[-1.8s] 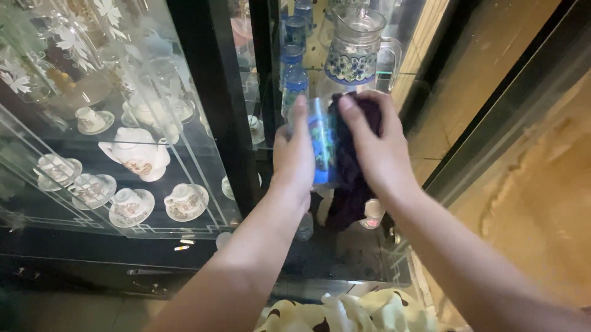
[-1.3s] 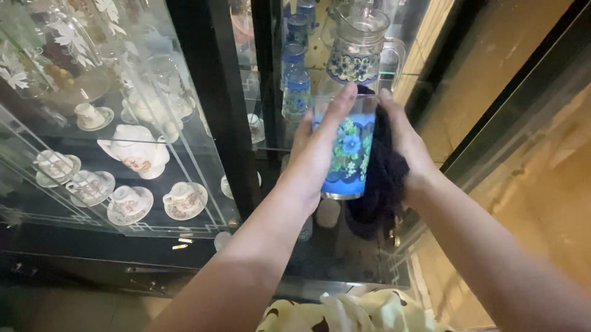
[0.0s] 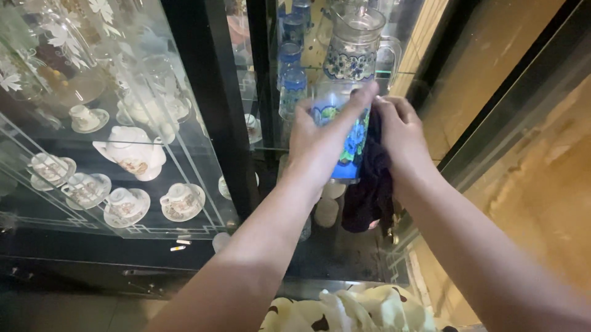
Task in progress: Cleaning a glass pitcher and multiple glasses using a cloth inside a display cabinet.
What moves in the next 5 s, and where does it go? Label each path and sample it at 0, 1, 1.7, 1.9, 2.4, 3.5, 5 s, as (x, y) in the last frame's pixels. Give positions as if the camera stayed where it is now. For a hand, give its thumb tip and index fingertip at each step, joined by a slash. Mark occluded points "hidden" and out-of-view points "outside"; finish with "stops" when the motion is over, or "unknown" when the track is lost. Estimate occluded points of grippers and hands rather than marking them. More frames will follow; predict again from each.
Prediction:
blue floral drinking glass: (345, 136) (343, 129) (354, 132) (318, 97) (290, 146) (287, 124) (323, 145)
dark purple cloth: (371, 171) (384, 148) (393, 190) (378, 199) (331, 130) (351, 159) (356, 166)
left hand: (368, 96)/(323, 102) (318, 85)/(329, 110) (377, 111)/(344, 70) (285, 52)/(299, 78) (257, 135)/(308, 120) (241, 94)/(279, 95) (319, 88)/(333, 109)
right hand: (381, 99)/(371, 102) (382, 88)/(362, 93) (371, 111)/(354, 114) (362, 139)/(343, 145) (319, 136)/(335, 117) (341, 119)/(352, 109) (366, 92)/(357, 110)

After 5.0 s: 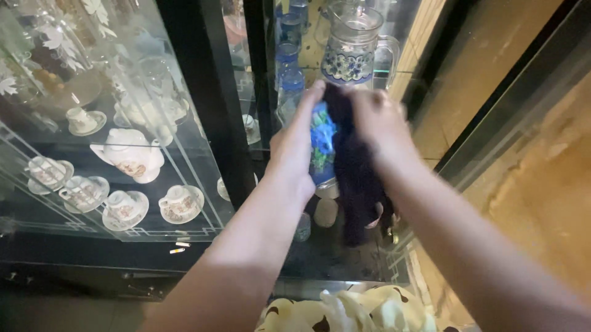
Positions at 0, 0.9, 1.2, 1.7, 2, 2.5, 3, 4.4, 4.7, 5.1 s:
blue floral drinking glass: (322, 143) (318, 119) (329, 134) (315, 134) (293, 125) (331, 147) (343, 167) (316, 174) (317, 174) (303, 152)
dark purple cloth: (356, 164) (338, 180) (351, 179) (365, 208) (380, 171) (359, 199) (372, 207) (326, 130) (345, 137) (336, 176)
left hand: (319, 85)/(332, 106) (348, 89)/(307, 100) (352, 101)/(330, 96) (294, 86)/(318, 95) (261, 76)/(297, 90) (325, 100)/(339, 111) (357, 134)/(321, 144) (340, 181)/(316, 154) (347, 176)/(323, 145) (295, 117)/(299, 128)
right hand: (365, 89)/(356, 107) (372, 96)/(348, 100) (376, 85)/(344, 98) (341, 141)/(326, 145) (391, 110)/(361, 129) (367, 99)/(349, 118) (371, 131)/(371, 126) (317, 124)/(320, 110) (332, 113)/(335, 110) (332, 127)/(336, 131)

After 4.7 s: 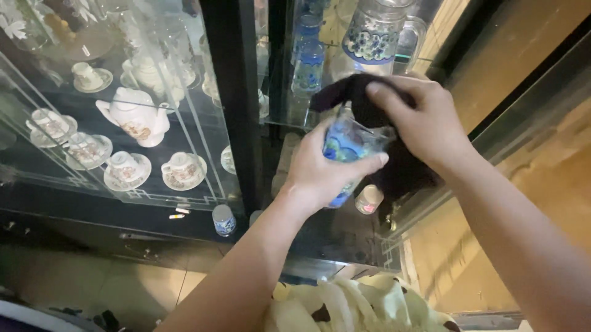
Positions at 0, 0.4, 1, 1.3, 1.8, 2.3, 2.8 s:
blue floral drinking glass: (347, 157) (333, 132) (339, 137) (342, 140) (332, 149) (337, 143) (339, 147)
dark purple cloth: (380, 120) (364, 161) (355, 145) (387, 170) (363, 196) (366, 196) (349, 211)
left hand: (381, 161)/(355, 126) (332, 93)/(329, 107) (315, 109)/(350, 103) (321, 94)/(361, 114) (312, 106)/(353, 129) (310, 101)/(353, 124) (309, 105)/(356, 130)
right hand: (371, 93)/(372, 91) (368, 108)/(368, 113) (358, 168)/(358, 133) (414, 108)/(390, 119) (364, 140)/(355, 133) (362, 146)/(355, 130) (348, 192)/(331, 132)

